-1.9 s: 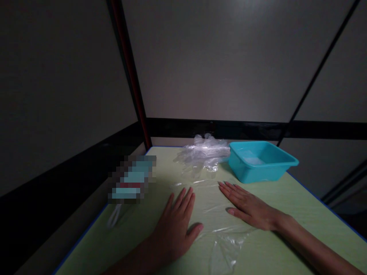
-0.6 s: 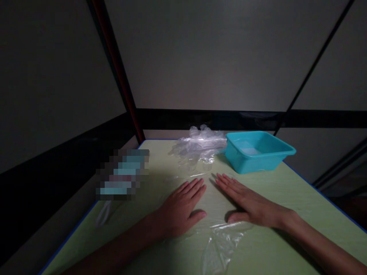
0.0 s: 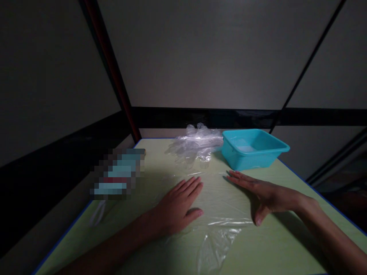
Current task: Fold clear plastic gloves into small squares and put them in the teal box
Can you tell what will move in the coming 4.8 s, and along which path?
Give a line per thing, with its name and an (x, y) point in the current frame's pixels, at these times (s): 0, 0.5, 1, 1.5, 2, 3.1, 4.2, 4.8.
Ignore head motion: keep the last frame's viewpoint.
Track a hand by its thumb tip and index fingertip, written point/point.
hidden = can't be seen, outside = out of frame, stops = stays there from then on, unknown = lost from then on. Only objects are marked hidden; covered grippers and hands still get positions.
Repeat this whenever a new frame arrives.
left hand: (200, 213)/(204, 186) (218, 262)/(229, 222) outside/(240, 243) outside outside unknown
right hand: (255, 226)/(229, 178) (231, 211)/(215, 181) (221, 206)/(207, 187) (221, 207)/(207, 187) (225, 202)/(211, 184) (226, 199)/(215, 196) (234, 222)/(216, 199) (235, 219)/(217, 199)

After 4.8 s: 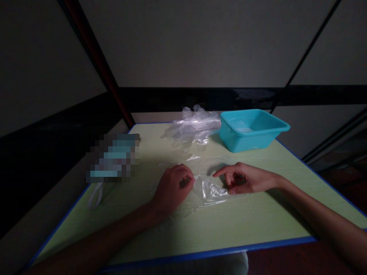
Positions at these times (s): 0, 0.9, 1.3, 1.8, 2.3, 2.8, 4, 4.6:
clear plastic glove: (200, 186) (200, 186) (201, 183) stops
left hand: (192, 179)/(194, 183) (189, 180)/(192, 180) (202, 197)/(208, 194) (210, 227)/(219, 199) (210, 228)/(219, 200) (210, 228)/(218, 197) unknown
right hand: (230, 196)/(213, 179) (231, 194)/(215, 180) (230, 187)/(223, 185) (228, 195)/(226, 204) (240, 192)/(246, 203) (236, 189)/(233, 194) (234, 193)/(235, 202) (252, 190)/(254, 195)

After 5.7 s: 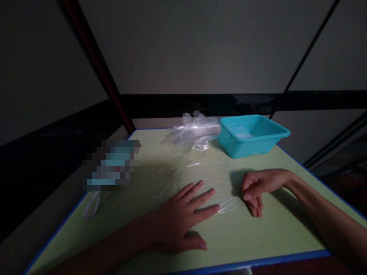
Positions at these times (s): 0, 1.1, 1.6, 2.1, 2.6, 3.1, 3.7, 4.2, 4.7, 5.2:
left hand: (208, 256)/(220, 208) (207, 257)/(221, 209) (208, 261)/(223, 215) (208, 264)/(223, 214) unknown
right hand: (243, 199)/(256, 212) (226, 199)/(222, 202) (216, 202)/(220, 217) (233, 192)/(248, 212) (240, 188)/(249, 207) (240, 195)/(257, 208) (228, 210)/(237, 226) (228, 212)/(238, 225) (228, 214)/(238, 224) (232, 212)/(240, 219)

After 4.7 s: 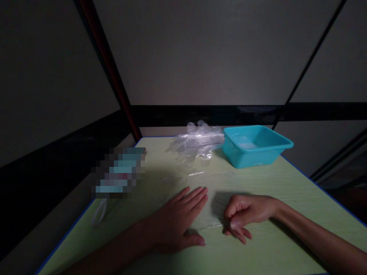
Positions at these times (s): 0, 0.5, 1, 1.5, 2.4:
clear plastic glove: (202, 202) (202, 203) (197, 205) stops
left hand: (206, 247)/(211, 199) (192, 217)/(195, 182) (189, 198)/(191, 172) (184, 188)/(186, 169) (180, 171)/(184, 169)
right hand: (234, 226)/(244, 238) (238, 224)/(246, 232) (217, 238)/(194, 204) unknown

